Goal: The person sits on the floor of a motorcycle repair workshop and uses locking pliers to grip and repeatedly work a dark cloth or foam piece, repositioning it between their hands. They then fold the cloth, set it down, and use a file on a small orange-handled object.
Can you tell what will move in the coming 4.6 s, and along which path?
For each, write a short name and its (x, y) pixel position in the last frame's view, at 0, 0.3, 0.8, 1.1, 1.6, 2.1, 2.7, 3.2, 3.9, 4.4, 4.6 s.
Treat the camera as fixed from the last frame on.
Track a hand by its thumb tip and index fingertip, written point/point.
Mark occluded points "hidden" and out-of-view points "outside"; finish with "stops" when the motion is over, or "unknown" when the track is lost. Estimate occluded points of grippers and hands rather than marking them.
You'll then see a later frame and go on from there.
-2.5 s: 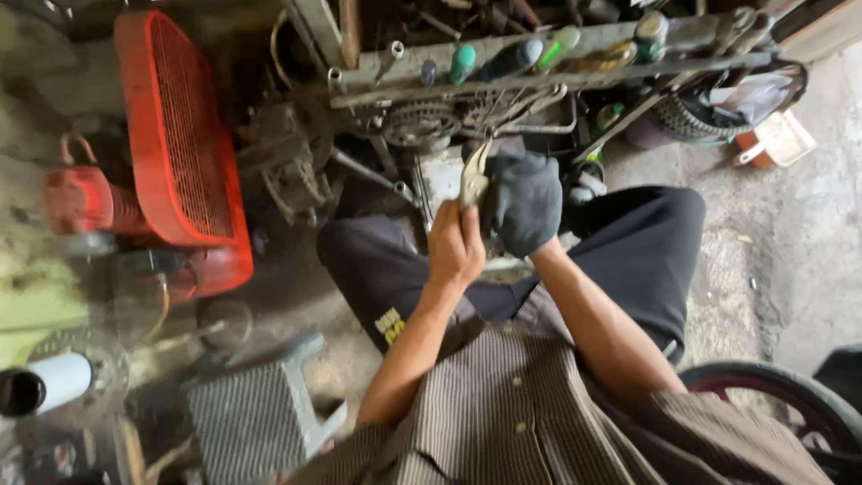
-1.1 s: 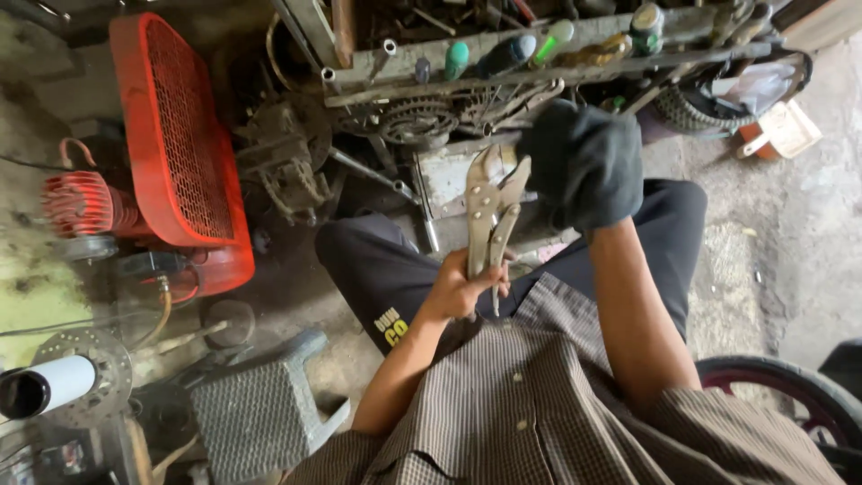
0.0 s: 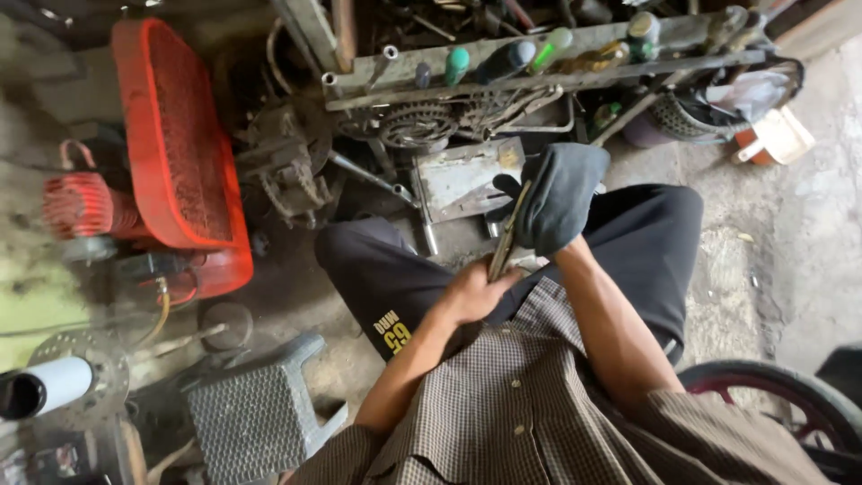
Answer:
metal locking pliers: (509, 236) (517, 238) (496, 250) (499, 251) (500, 257) (504, 261) (500, 244) (494, 243) (488, 256) (501, 263) (495, 251)
dark grey cloth: (556, 197) (588, 176) (554, 225) (560, 228) (549, 228) (541, 233) (548, 243) (555, 236) (556, 225) (569, 222) (576, 213)
left hand: (517, 274)/(508, 284) (510, 274)/(518, 295) (475, 267)/(504, 307) (484, 269)/(501, 301) (476, 271)/(499, 316) (474, 273)/(497, 318) (471, 264)/(499, 304) (476, 262)/(493, 292) (469, 276)/(477, 303) (482, 289)/(473, 312) (474, 278)/(479, 304)
right hand: (514, 171)/(516, 150) (523, 148)/(525, 128) (521, 214)/(528, 205) (527, 219)/(527, 208) (512, 233)/(504, 221) (512, 220)/(504, 208) (497, 232)/(496, 193) (524, 211)/(530, 200) (512, 228)/(523, 214) (553, 237)/(544, 227) (558, 282)/(545, 269)

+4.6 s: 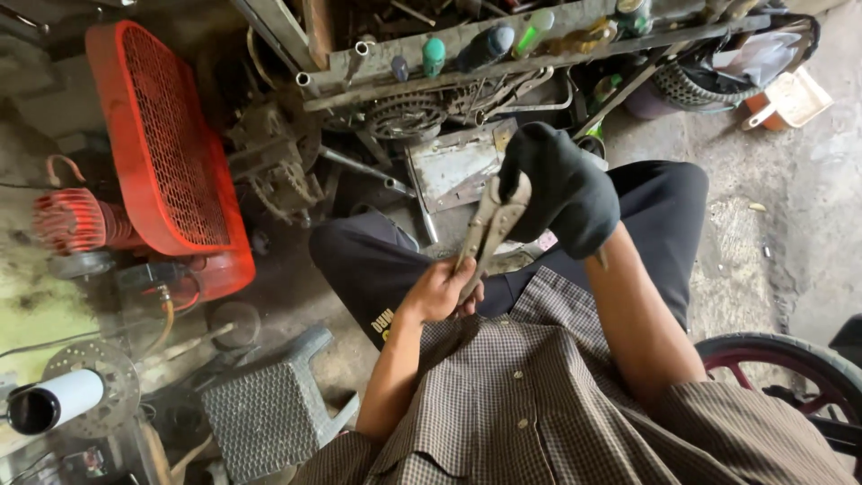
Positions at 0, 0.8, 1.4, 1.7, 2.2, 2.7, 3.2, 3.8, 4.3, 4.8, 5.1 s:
metal locking pliers: (489, 232) (468, 222) (444, 198) (440, 198) (400, 194) (383, 193) (386, 186) (389, 188) (396, 183) (394, 181) (409, 188)
dark grey cloth: (562, 189) (519, 214) (500, 220) (490, 238) (470, 246) (471, 264) (474, 248) (473, 255) (485, 254) (463, 256) (456, 254)
left hand: (470, 262)/(478, 287) (474, 254)/(475, 266) (454, 236)/(459, 247) (439, 218)/(435, 207) (401, 167)/(400, 162) (360, 178)/(370, 166) (376, 183)/(394, 149) (402, 186)/(421, 196) (391, 184)/(414, 202) (391, 186)/(411, 201) (392, 194)/(392, 176)
right hand: (548, 262)/(534, 250) (479, 230)/(469, 197) (471, 222)/(473, 180) (451, 227)/(455, 195) (438, 229)/(428, 200) (421, 232)/(432, 245) (403, 256)/(402, 252) (458, 239)/(457, 233) (476, 268)/(456, 250) (451, 266)/(438, 259) (436, 259)/(427, 239)

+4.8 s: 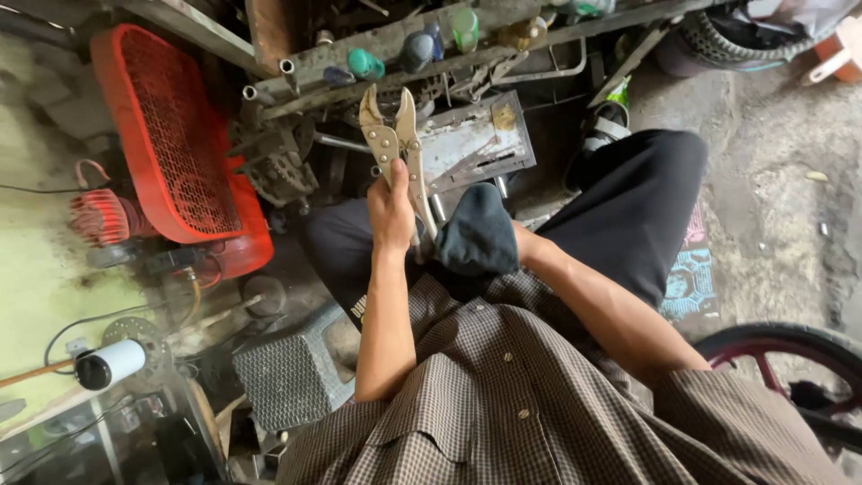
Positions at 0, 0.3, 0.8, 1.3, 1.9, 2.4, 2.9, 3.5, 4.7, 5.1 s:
metal locking pliers: (400, 159) (416, 166) (449, 164) (437, 165) (442, 180) (453, 176) (472, 195) (433, 185) (446, 189) (461, 182)
dark grey cloth: (477, 233) (469, 232) (492, 188) (475, 181) (503, 176) (496, 171) (514, 144) (489, 152) (487, 175) (503, 181)
left hand: (396, 165)/(421, 178) (393, 175)/(397, 155) (442, 176)/(438, 168) (438, 175)/(426, 166) (461, 247)/(465, 217) (488, 229)/(456, 208) (478, 246)/(472, 221) (434, 209)/(452, 228) (437, 213)/(451, 242) (466, 215)/(468, 240)
right hand: (464, 244)/(452, 236) (448, 238)/(438, 217) (458, 167)/(469, 165) (462, 173)/(465, 153) (480, 165)/(481, 150) (478, 164)/(482, 140) (486, 131)/(494, 124) (473, 137)/(480, 128) (464, 162)/(466, 147) (470, 178)/(475, 172)

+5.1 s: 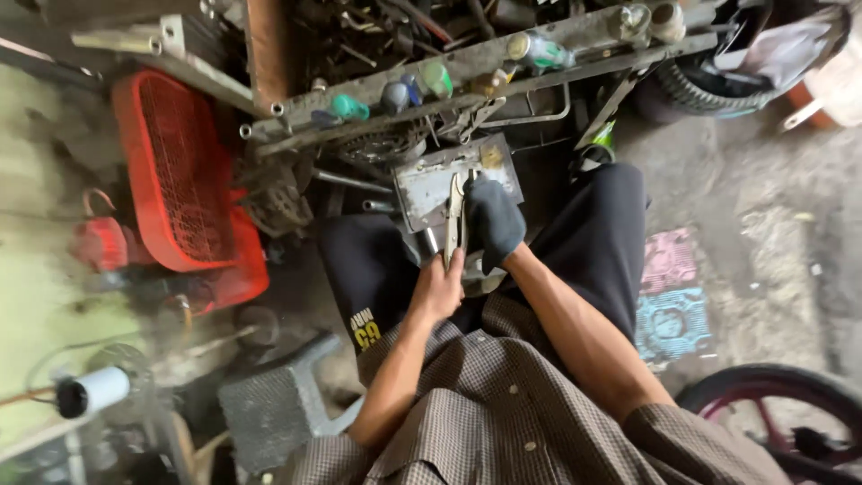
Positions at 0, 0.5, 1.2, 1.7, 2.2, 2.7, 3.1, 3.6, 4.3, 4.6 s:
metal locking pliers: (455, 220) (451, 250) (463, 224) (387, 257) (373, 284) (356, 288) (387, 240) (353, 251) (395, 239) (438, 201)
dark grey cloth: (493, 220) (512, 226) (499, 236) (493, 234) (504, 260) (504, 280) (502, 251) (487, 251) (487, 271) (508, 249)
left hand: (459, 250)/(461, 274) (514, 279)/(500, 256) (507, 272)/(484, 254) (466, 206)/(467, 198) (421, 199)/(441, 198) (403, 219)/(422, 206) (461, 213)/(472, 208) (417, 224)/(427, 222) (445, 225)/(454, 224) (467, 214)/(464, 203)
right hand: (463, 216)/(468, 211) (506, 174)/(466, 194) (499, 179)/(473, 195) (466, 234)/(461, 220) (487, 269)/(469, 252) (491, 308)/(457, 256) (472, 250)/(465, 231) (462, 263)/(454, 236) (458, 268)/(451, 260) (482, 248)/(485, 253)

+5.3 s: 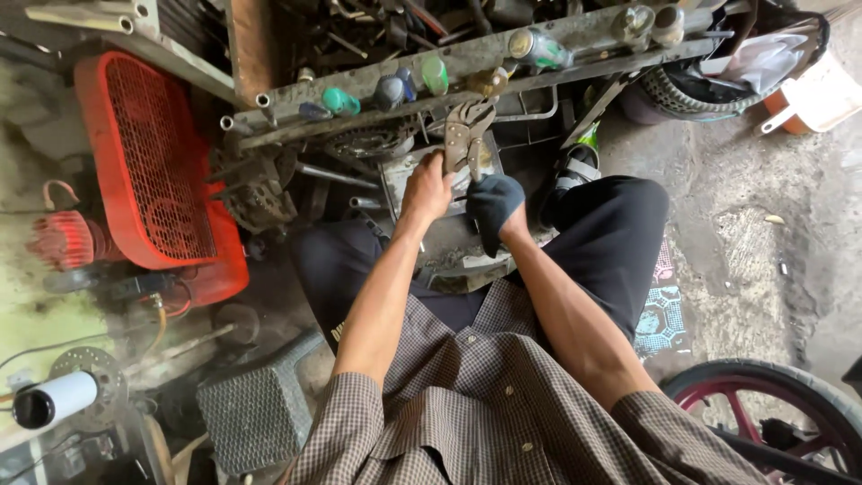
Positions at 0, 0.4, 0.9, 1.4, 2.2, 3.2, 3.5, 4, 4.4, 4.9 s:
metal locking pliers: (463, 145) (470, 106) (498, 90) (525, 84) (406, 214) stops
dark grey cloth: (493, 206) (509, 184) (494, 184) (496, 176) (514, 187) (569, 204) (715, 172) (827, 192) (789, 212) (714, 280)
left hand: (453, 174)/(443, 156) (451, 156)/(443, 139) (471, 156)/(460, 139) (471, 150)/(461, 135) (459, 162)/(436, 145) (491, 252)/(490, 238) (367, 223)/(372, 214) (363, 267)/(361, 255) outside (301, 467)/(349, 411)
right hand: (473, 195)/(476, 194) (487, 183)/(491, 181) (471, 174)/(477, 174) (475, 163)/(477, 164) (500, 168)/(506, 169) (544, 203)/(539, 183) (749, 136)/(735, 123) (763, 157)/(803, 133) (696, 194)/(728, 186) (727, 210)/(662, 195)

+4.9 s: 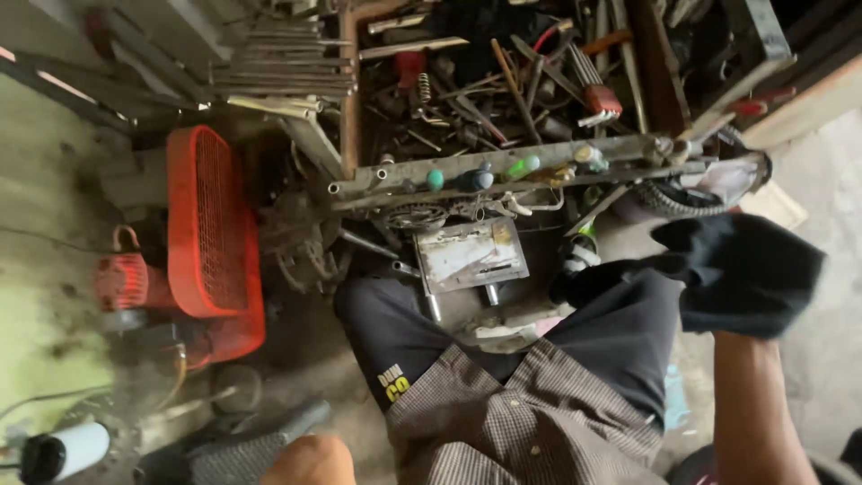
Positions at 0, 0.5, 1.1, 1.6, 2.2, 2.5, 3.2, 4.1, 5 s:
dark grey cloth: (741, 273) (547, 246) (544, 247) (523, 260) (459, 252) (439, 253) (446, 244) (468, 221) (443, 250)
left hand: (457, 408)/(496, 355) (483, 352)/(498, 298) (466, 287)/(456, 255) (468, 251)/(478, 242) (426, 211)/(452, 221) (395, 213)/(417, 214) (391, 230)/(391, 219) (398, 223)/(398, 199) (434, 240)/(434, 238)
right hand: (762, 214)/(690, 209) (560, 225)/(537, 204) (559, 222)/(529, 210) (542, 230)/(524, 224) (516, 227)/(470, 229) (496, 237)/(452, 243) (506, 249)/(510, 224) (534, 213)/(539, 192) (449, 234)/(451, 229)

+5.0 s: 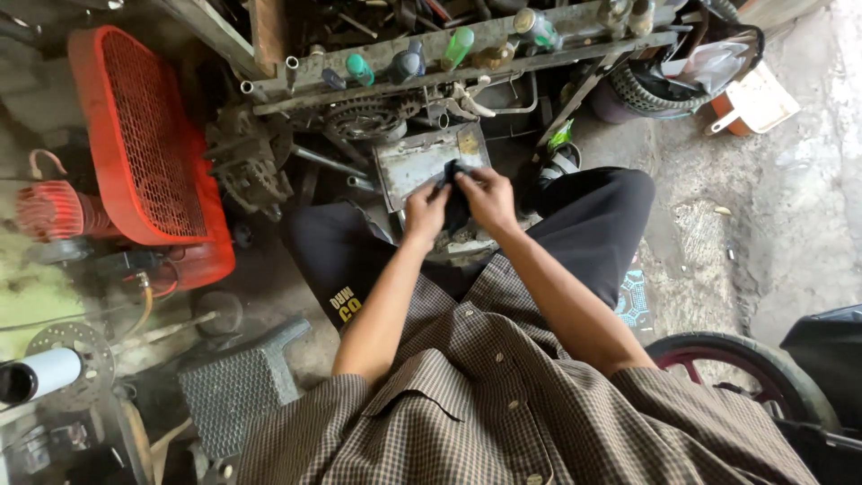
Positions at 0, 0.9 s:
left hand: (447, 186)/(448, 184) (490, 247)/(487, 228)
right hand: (460, 176)/(463, 172) (484, 179)/(469, 184)

